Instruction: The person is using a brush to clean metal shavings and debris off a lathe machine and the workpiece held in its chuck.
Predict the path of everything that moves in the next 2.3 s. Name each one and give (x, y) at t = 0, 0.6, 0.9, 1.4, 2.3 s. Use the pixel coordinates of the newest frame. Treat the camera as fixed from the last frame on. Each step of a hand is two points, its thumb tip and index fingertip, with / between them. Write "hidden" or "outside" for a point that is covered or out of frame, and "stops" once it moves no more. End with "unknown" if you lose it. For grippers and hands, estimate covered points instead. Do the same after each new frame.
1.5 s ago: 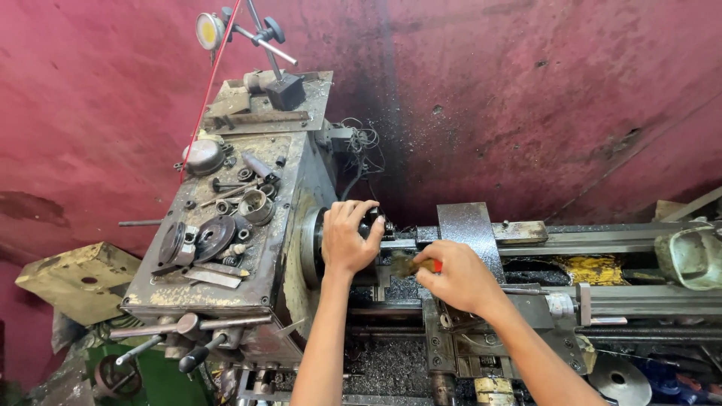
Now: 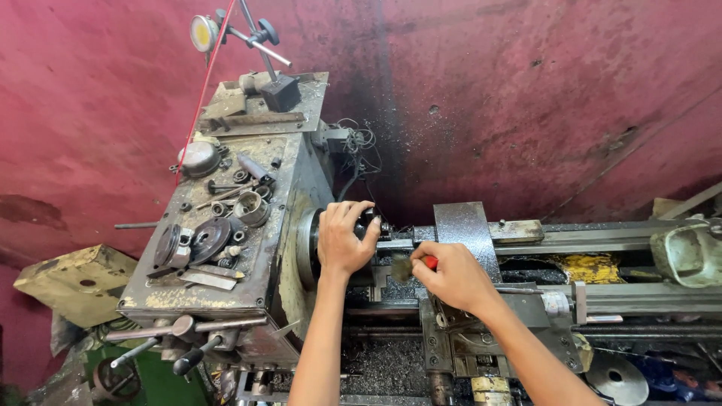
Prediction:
small brush with red handle: (414, 266) (401, 288) (412, 253) (401, 287) (406, 273)
right hand: (414, 267)/(411, 267) (404, 284)/(397, 284) (411, 256)/(410, 254) (405, 283)/(400, 282) (411, 262)/(413, 269)

